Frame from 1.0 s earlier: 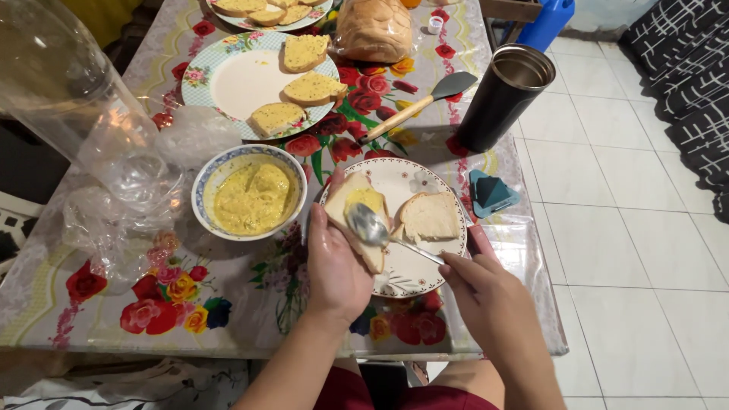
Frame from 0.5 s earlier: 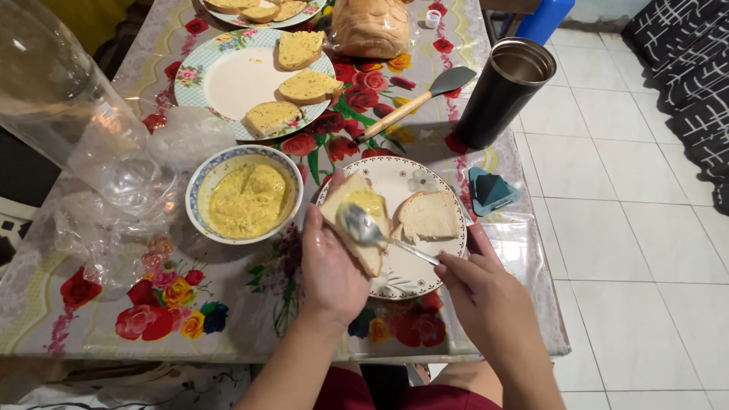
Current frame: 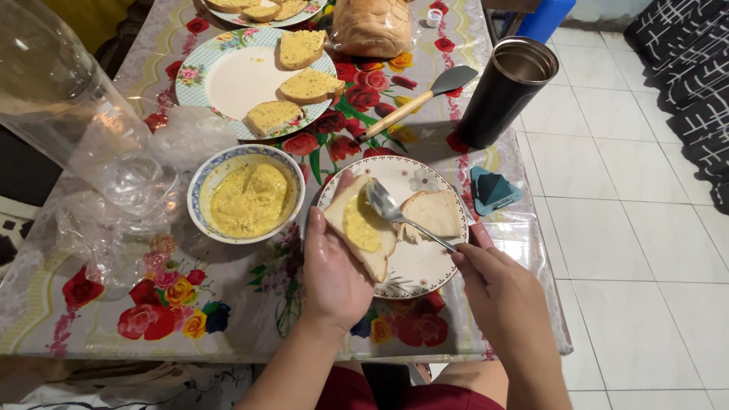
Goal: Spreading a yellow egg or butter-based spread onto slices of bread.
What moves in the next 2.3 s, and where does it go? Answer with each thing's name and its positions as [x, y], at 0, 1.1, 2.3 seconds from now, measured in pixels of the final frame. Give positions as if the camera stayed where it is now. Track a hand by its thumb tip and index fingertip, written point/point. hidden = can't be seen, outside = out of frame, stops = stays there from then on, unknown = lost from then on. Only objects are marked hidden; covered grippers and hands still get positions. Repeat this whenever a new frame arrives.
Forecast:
bread slice with yellow spread: [361, 227] [349, 214] [355, 220]
metal spoon: [408, 222] [406, 266] [411, 274]
right hand: [460, 259]/[462, 249] [465, 288]/[462, 272] [472, 296]/[468, 278]

